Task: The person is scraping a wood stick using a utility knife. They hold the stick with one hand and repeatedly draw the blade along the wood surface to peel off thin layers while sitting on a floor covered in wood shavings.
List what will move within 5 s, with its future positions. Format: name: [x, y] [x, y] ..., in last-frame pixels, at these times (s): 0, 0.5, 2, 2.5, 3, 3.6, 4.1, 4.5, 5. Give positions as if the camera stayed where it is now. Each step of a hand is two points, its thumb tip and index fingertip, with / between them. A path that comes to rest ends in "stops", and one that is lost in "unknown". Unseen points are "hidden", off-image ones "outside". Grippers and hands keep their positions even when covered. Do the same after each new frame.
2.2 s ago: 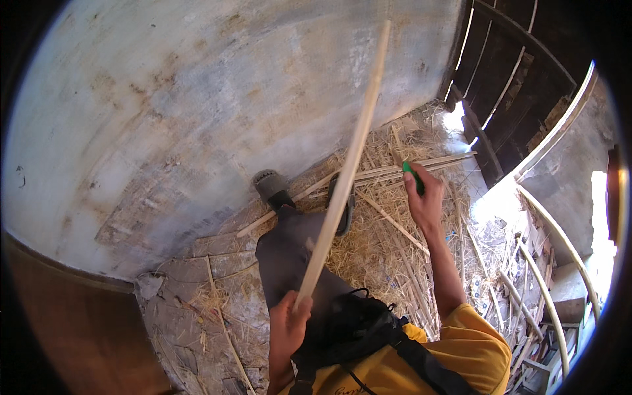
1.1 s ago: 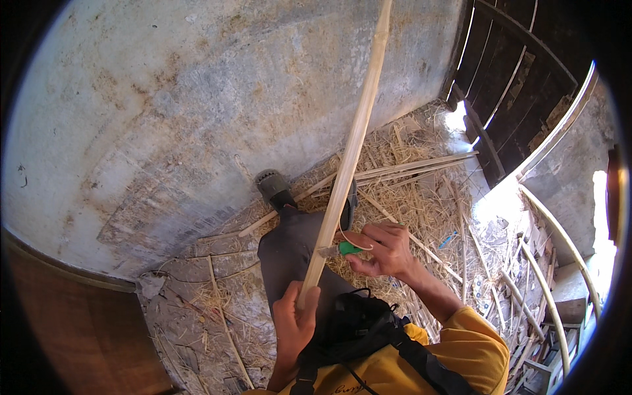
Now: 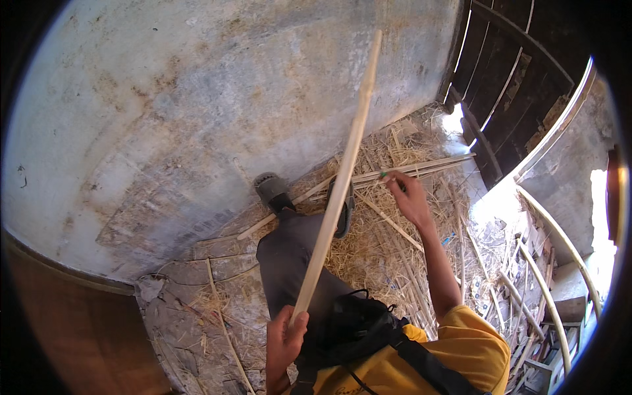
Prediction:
long flat wooden stick: [346, 173] [348, 161] [354, 142] [351, 144] [353, 163] [346, 154] [352, 150] [350, 158] [353, 179]
green utility knife: [388, 179] [379, 205] [345, 249] [344, 246] [391, 181] [354, 238] [347, 252] [348, 247] [400, 174]
left hand: [305, 313]/[306, 322] [317, 298]/[313, 306] [316, 271]/[316, 270] [313, 272]/[313, 271] [313, 290]/[313, 290] [313, 289]/[314, 288] [314, 287]/[320, 282] [312, 288]/[319, 287] [315, 304]/[321, 306]
right hand: [386, 182]/[386, 176] [360, 212]/[348, 210] [344, 257]/[341, 238] [343, 254]/[339, 234] [383, 196]/[385, 180] [352, 245]/[346, 228] [347, 258]/[340, 240] [348, 252]/[342, 235] [396, 177]/[394, 170]

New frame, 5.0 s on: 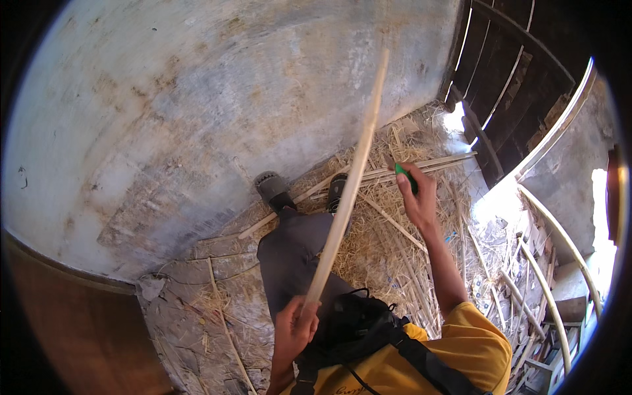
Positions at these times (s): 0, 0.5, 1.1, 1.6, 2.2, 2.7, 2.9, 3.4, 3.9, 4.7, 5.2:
long flat wooden stick: [354, 178] [372, 173] [359, 145] [355, 146] [349, 146] [353, 167] [340, 159] [356, 159] [354, 165] [306, 172] [360, 160]
green utility knife: [402, 173] [383, 208] [363, 240] [355, 245] [354, 244] [403, 178] [374, 218] [363, 229] [365, 226] [398, 181] [354, 229]
left hand: [316, 303]/[322, 305] [329, 288]/[330, 288] [321, 270]/[330, 280] [317, 275]/[324, 288] [313, 280]/[320, 295] [316, 294]/[321, 306] [310, 285]/[317, 299] [318, 290]/[323, 301] [317, 295]/[321, 305] [288, 291]/[297, 306] [319, 280]/[327, 286]
right hand: [397, 176]/[396, 168] [351, 221]/[347, 213] [357, 249]/[353, 231] [352, 250]/[348, 230] [352, 247]/[347, 227] [396, 184]/[396, 171] [370, 225]/[366, 206] [357, 239]/[352, 215] [359, 234]/[357, 211] [393, 185]/[388, 178] [337, 232]/[327, 223]

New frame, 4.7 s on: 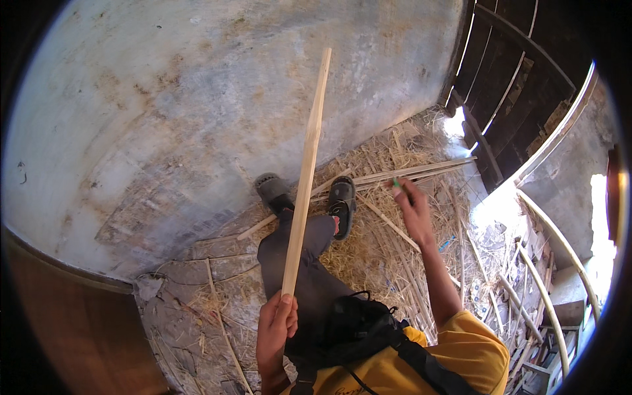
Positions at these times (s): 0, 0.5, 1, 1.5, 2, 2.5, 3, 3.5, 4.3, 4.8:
long flat wooden stick: [307, 175] [361, 164] [390, 167] [375, 143] [362, 140] [360, 140] [358, 141] [356, 146] [351, 159] [367, 175]
green utility knife: [398, 185] [355, 232] [398, 202] [359, 242] [346, 254] [347, 254] [348, 249] [347, 245] [359, 222] [410, 159]
left hand: [288, 294]/[297, 308] [320, 282]/[328, 288] [316, 304]/[325, 295] [311, 286]/[325, 279] [313, 280]/[325, 267] [314, 281]/[326, 269] [312, 278]/[326, 270] [309, 282]/[323, 275] [307, 291]/[320, 284] [313, 311]/[324, 303]
right hand: [393, 189]/[388, 181] [338, 235]/[328, 226] [372, 206]/[360, 201] [354, 251]/[353, 231] [346, 263]/[342, 241] [346, 261]/[343, 241] [347, 256]/[344, 236] [347, 252]/[343, 231] [356, 229]/[353, 209] [404, 159]/[404, 152]

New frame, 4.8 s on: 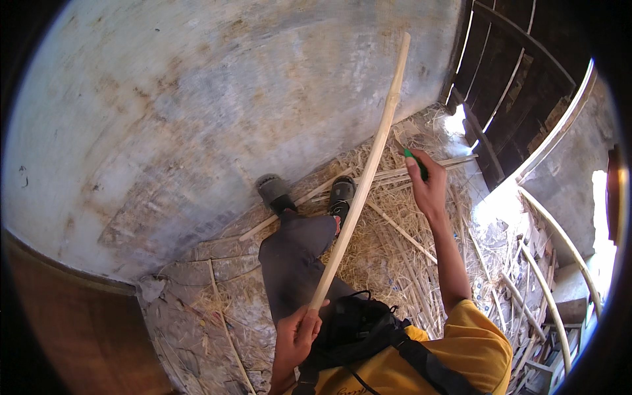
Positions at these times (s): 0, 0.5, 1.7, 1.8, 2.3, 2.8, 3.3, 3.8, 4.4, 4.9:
long flat wooden stick: [368, 175] [376, 168] [388, 169] [388, 169] [387, 169] [387, 170] [391, 169] [393, 164] [369, 143] [358, 145]
green utility knife: [412, 158] [381, 214] [390, 215] [390, 215] [389, 215] [389, 215] [389, 217] [382, 227] [356, 256] [353, 257]
left hand: [314, 311]/[325, 302] [319, 296]/[318, 281] [322, 295]/[321, 282] [322, 295]/[321, 282] [322, 295]/[321, 283] [322, 295]/[321, 283] [328, 293]/[322, 279] [333, 285]/[327, 275] [322, 283]/[324, 273] [320, 281]/[313, 267]
right hand: [406, 159]/[406, 151] [359, 221]/[352, 203] [362, 228]/[356, 205] [362, 228]/[356, 205] [361, 227]/[355, 204] [361, 227]/[355, 204] [358, 231]/[354, 207] [371, 238]/[364, 209] [350, 268]/[345, 243] [349, 269]/[342, 243]

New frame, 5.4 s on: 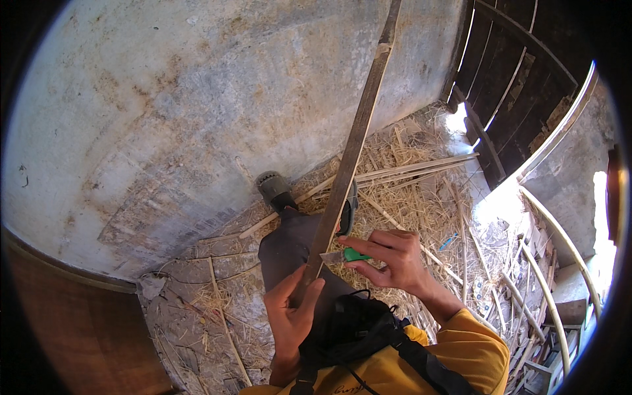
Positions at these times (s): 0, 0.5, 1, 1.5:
long flat wooden stick: [354, 146] [351, 157] [367, 174] [354, 156]
green utility knife: [353, 255] [352, 253] [418, 172] [360, 243]
left hand: [319, 281]/[311, 267] [319, 281]/[312, 267] [321, 294]/[318, 281] [316, 283]/[318, 270]
right hand: [350, 267]/[344, 240] [349, 264]/[344, 238] [403, 186]/[408, 171] [356, 254]/[351, 228]

